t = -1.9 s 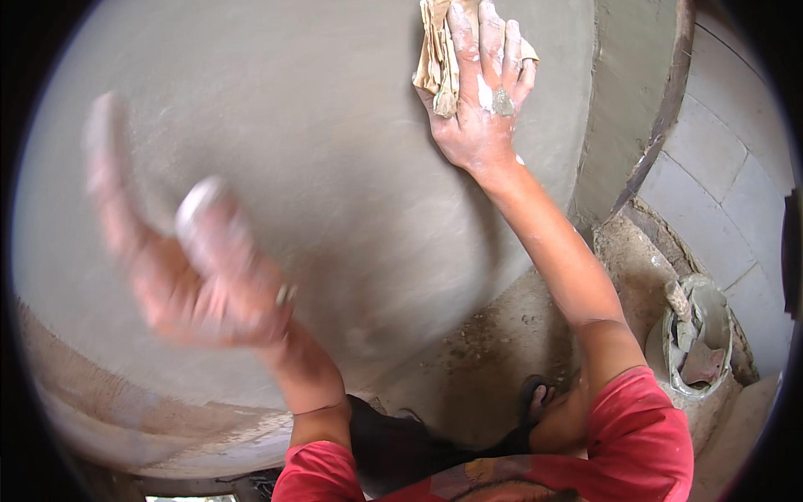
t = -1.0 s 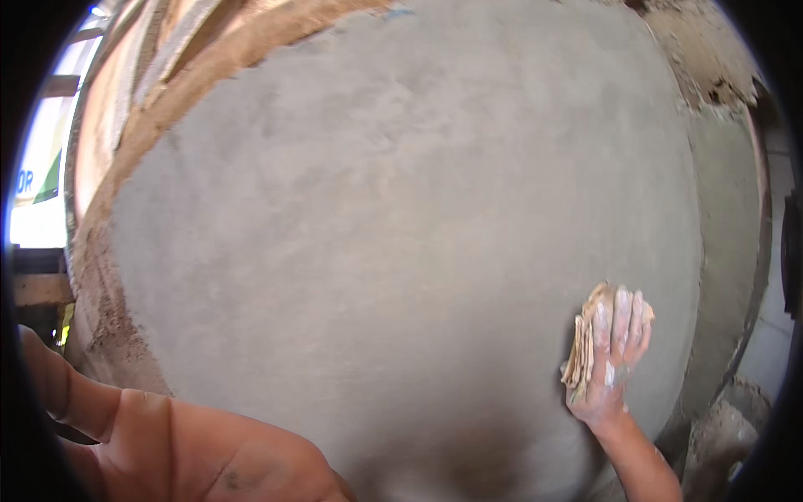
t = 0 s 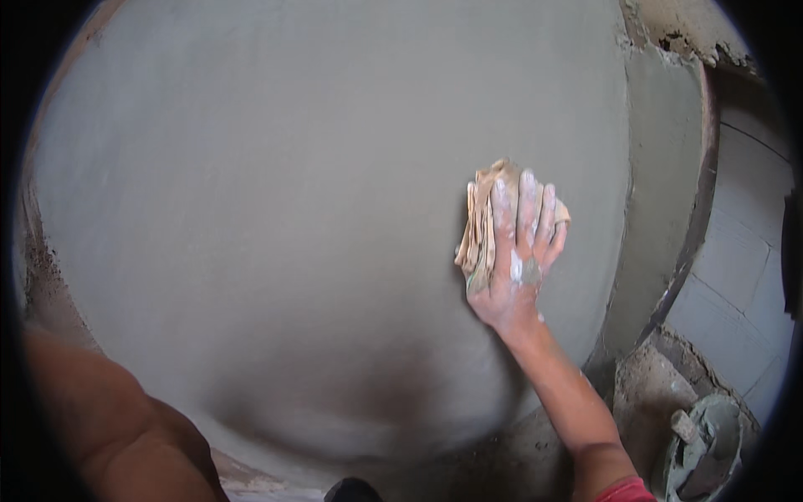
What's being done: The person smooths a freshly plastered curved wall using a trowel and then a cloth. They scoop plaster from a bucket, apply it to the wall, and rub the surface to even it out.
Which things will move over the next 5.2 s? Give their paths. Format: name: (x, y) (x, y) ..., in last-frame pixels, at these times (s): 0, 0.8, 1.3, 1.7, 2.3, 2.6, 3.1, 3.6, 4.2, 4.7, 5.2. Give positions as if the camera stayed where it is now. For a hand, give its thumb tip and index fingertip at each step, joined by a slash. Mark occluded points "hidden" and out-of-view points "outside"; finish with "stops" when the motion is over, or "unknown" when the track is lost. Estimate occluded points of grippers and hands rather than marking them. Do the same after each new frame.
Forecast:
folded beige cloth: (501, 221) (531, 135) (441, 191) (541, 167) (522, 101) (393, 208) (494, 136) (455, 154) (495, 100) (462, 41) (413, 106)
right hand: (487, 259)/(504, 196) (488, 160)/(522, 98) (423, 225)/(433, 150) (486, 185)/(535, 129) (472, 133)/(508, 68) (388, 241)/(367, 168) (465, 178)/(488, 96) (413, 196)/(443, 113) (456, 137)/(486, 73) (437, 81)/(447, 19) (408, 152)/(389, 78)

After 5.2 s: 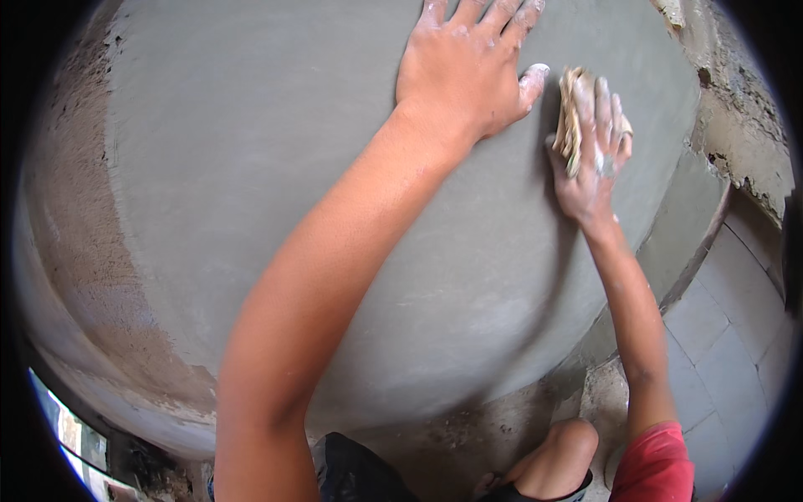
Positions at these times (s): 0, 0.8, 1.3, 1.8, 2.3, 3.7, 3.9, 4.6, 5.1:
folded beige cloth: (581, 118) (613, 102) (564, 154) (587, 157) (610, 117) (621, 140) (566, 183) (568, 179) (601, 177)
left hand: (550, 64)/outside (548, 66)/outside (549, 66)/outside (549, 67)/outside (548, 68)/outside (542, 68)/outside (532, 66)/(532, 0) (527, 65)/(533, 4) (535, 70)/(535, 1)
right hand: (555, 142)/(579, 93) (587, 117)/(611, 84) (538, 175)/(563, 119) (555, 170)/(588, 124) (583, 128)/(607, 96) (587, 144)/(620, 116) (538, 203)/(567, 153) (542, 195)/(566, 145) (565, 184)/(600, 149)

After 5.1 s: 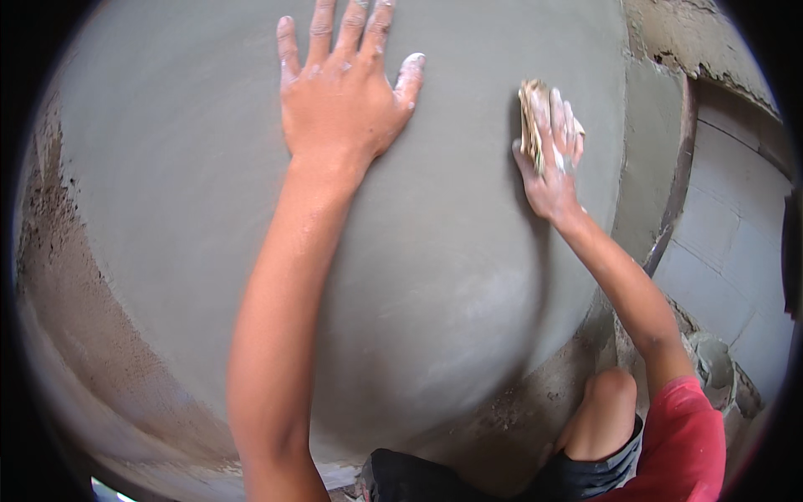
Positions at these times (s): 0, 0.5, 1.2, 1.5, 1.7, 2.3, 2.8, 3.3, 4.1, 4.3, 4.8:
folded beige cloth: (542, 125) (547, 94) (539, 87) (516, 155) (504, 120) (495, 145) (517, 148) (523, 101) (528, 147) (494, 166) (509, 160)
right hand: (510, 147)/(530, 99) (518, 115)/(537, 72) (509, 110)/(529, 61) (494, 178)/(499, 124) (487, 145)/(490, 90) (482, 167)/(481, 112) (495, 171)/(500, 116) (496, 131)/(508, 77) (494, 166)/(519, 114) (478, 194)/(482, 137) (481, 182)/(498, 127)

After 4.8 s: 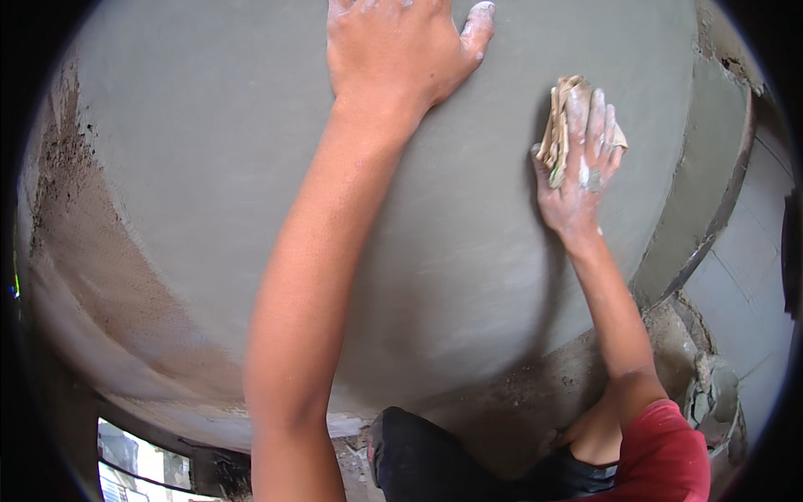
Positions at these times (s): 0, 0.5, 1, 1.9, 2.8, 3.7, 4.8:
folded beige cloth: (573, 127) (612, 94) (573, 89) (604, 98) (530, 120) (568, 85) (539, 149)
left hand: (484, 5)/outside (484, 5)/outside (488, 7)/outside (480, 7)/outside (483, 8)/outside (484, 54)/outside (485, 41)/outside
right hand: (540, 145)/(566, 90) (568, 104)/(606, 65) (541, 114)/(572, 62) (558, 111)/(598, 68) (512, 145)/(534, 78) (534, 108)/(565, 54) (513, 170)/(535, 109)

